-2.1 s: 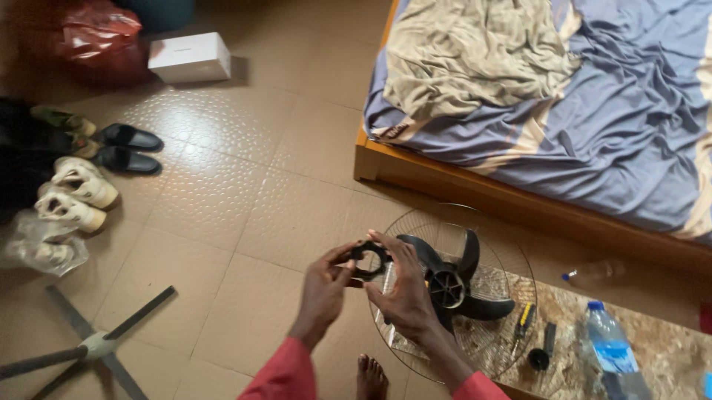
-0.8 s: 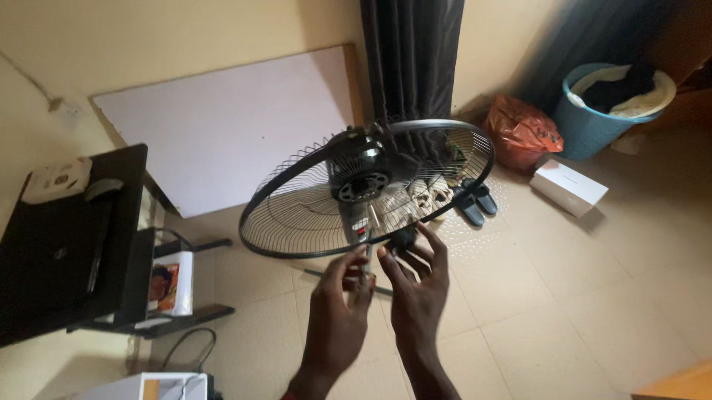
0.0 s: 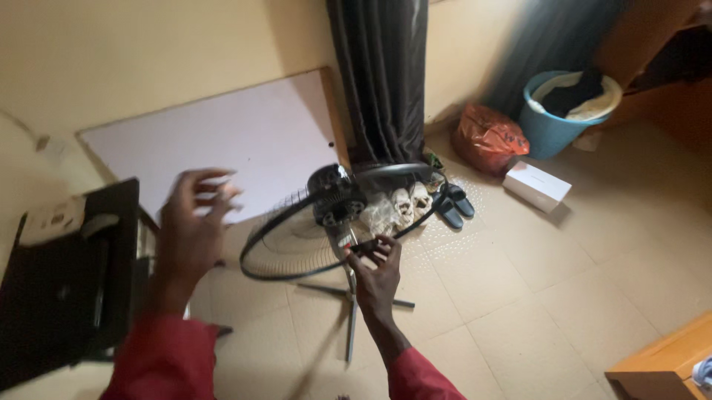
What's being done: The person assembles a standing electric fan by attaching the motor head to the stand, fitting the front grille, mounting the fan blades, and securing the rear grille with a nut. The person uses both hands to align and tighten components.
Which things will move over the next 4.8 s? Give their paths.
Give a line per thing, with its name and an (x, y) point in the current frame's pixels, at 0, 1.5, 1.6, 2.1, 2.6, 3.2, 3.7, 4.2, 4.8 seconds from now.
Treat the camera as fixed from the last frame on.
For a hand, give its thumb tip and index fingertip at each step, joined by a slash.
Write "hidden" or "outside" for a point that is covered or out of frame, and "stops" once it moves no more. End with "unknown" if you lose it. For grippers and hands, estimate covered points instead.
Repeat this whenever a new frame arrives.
black plastic ring nut: (366, 247) (354, 217) (352, 220) (351, 218) (353, 219) stops
standing fan with black rear grille: (339, 212) (332, 195) stops
left hand: (225, 192)/(225, 181) (341, 187)/(349, 160) stops
right hand: (347, 254)/(376, 238) (335, 219)/(362, 209) (338, 218)/(363, 210) (365, 206)/(356, 215) (365, 211)/(350, 221) (369, 208)/(343, 223) (339, 220)/(364, 217) (344, 221)/(361, 217) (372, 215)/(363, 228)

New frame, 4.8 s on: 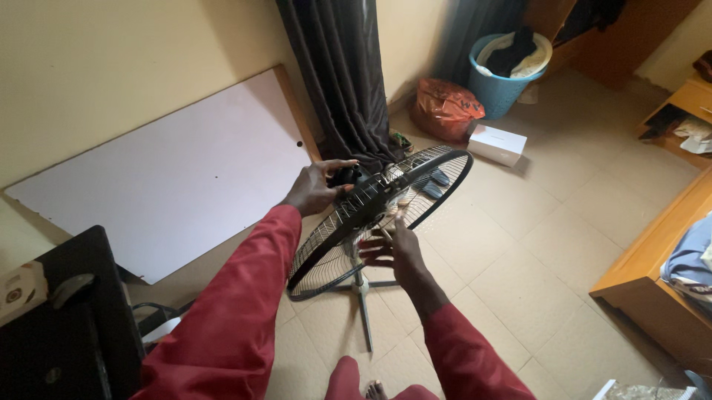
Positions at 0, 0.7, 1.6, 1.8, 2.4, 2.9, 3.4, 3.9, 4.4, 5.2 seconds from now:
right hand: (393, 212)/(380, 226) (360, 228)/(392, 206) (375, 211)/(382, 212) (387, 207)/(371, 213) (394, 206)/(376, 208) (363, 224)/(386, 206) (382, 207)/(383, 211) (390, 203)/(374, 209) (397, 206)/(379, 207) (368, 218)/(384, 210)

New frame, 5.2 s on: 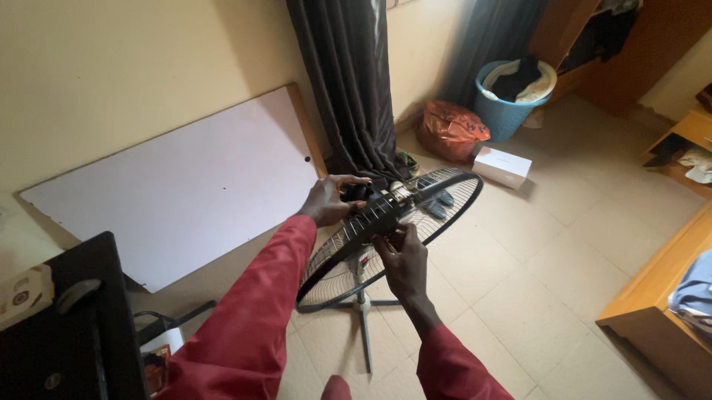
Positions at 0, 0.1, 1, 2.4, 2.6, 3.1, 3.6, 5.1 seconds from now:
left hand: (367, 209)/(369, 180) (366, 208)/(367, 181) (367, 210)/(368, 184) (369, 209)/(369, 180) (369, 208)/(368, 181) (370, 207)/(369, 181) (369, 207)/(368, 181) (326, 195)/(325, 170)
right hand: (376, 236)/(391, 229) (377, 235)/(392, 231) (387, 230)/(393, 230) (379, 233)/(396, 227) (381, 233)/(397, 227) (383, 233)/(398, 224) (373, 238)/(397, 225) (452, 226)/(476, 212)

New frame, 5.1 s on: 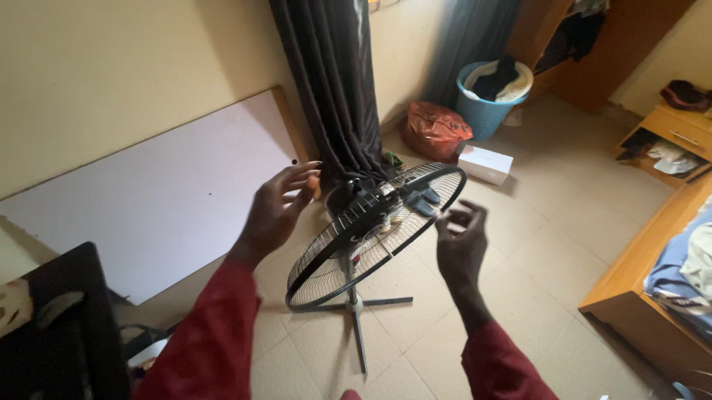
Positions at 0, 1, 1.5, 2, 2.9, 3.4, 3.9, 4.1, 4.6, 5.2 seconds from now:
standing fan with black rear grille: (360, 217) (371, 241) (372, 236) (371, 233) (367, 237) (389, 238) stops
left hand: (316, 187)/(314, 165) (296, 273)/(287, 252) (291, 268)/(284, 249) (286, 271)/(275, 252) (281, 296)/(273, 286) (332, 354)/(286, 343) outside/(540, 380) outside outside outside
right hand: (437, 216)/(458, 203) (449, 215)/(457, 174) (440, 178)/(433, 163) (439, 178)/(431, 161) (447, 188)/(451, 166) (512, 265)/(521, 245) outside outside outside outside

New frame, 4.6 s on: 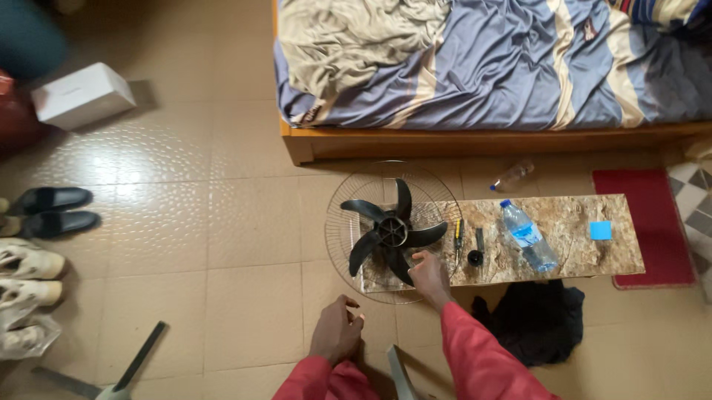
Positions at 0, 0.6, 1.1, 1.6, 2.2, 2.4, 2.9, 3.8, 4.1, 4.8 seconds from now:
black five-blade fan propeller: (392, 231) (392, 231) (401, 234) (382, 228) (130, 362) outside outside outside outside outside
left hand: (362, 315)/(354, 306) (378, 283)/(368, 267) (383, 272)/(359, 248) (333, 230)/(313, 216) (94, 399)/(101, 381) outside outside outside outside outside
right hand: (415, 270)/(416, 257) (463, 253)/(466, 243) (406, 257)/(414, 257) (402, 246)/(393, 247) (196, 334)/(187, 362) (71, 394)/(74, 390) outside outside outside outside

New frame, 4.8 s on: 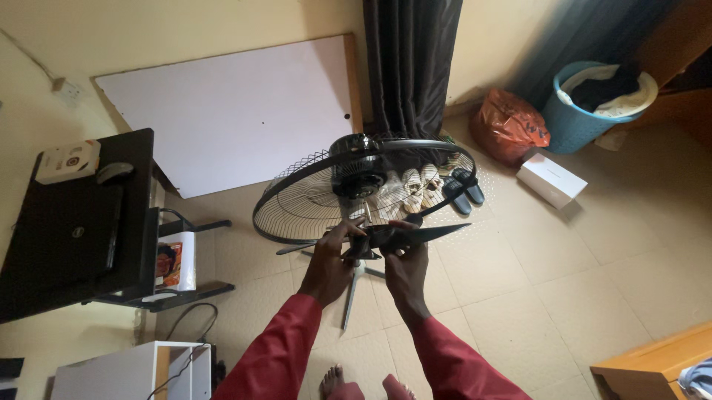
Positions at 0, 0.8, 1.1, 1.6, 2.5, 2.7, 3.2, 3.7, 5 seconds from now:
black five-blade fan propeller: (378, 238) (380, 235) (374, 228) (369, 219) (376, 213) (375, 211) (372, 201) stops
left hand: (355, 255)/(361, 237) (361, 248)/(360, 233) (362, 243)/(361, 223) (354, 234)/(341, 201) (338, 147)/(348, 118) (340, 150)/(354, 124) (355, 157)/(361, 134) (357, 162)/(360, 135) (358, 162)/(356, 136)
right hand: (383, 246)/(392, 223) (381, 240)/(393, 222) (378, 235)/(390, 216) (363, 235)/(391, 203) (369, 227)/(390, 201) (359, 226)/(392, 200) (354, 215)/(397, 194) (356, 216)/(401, 195) (366, 224)/(402, 198)

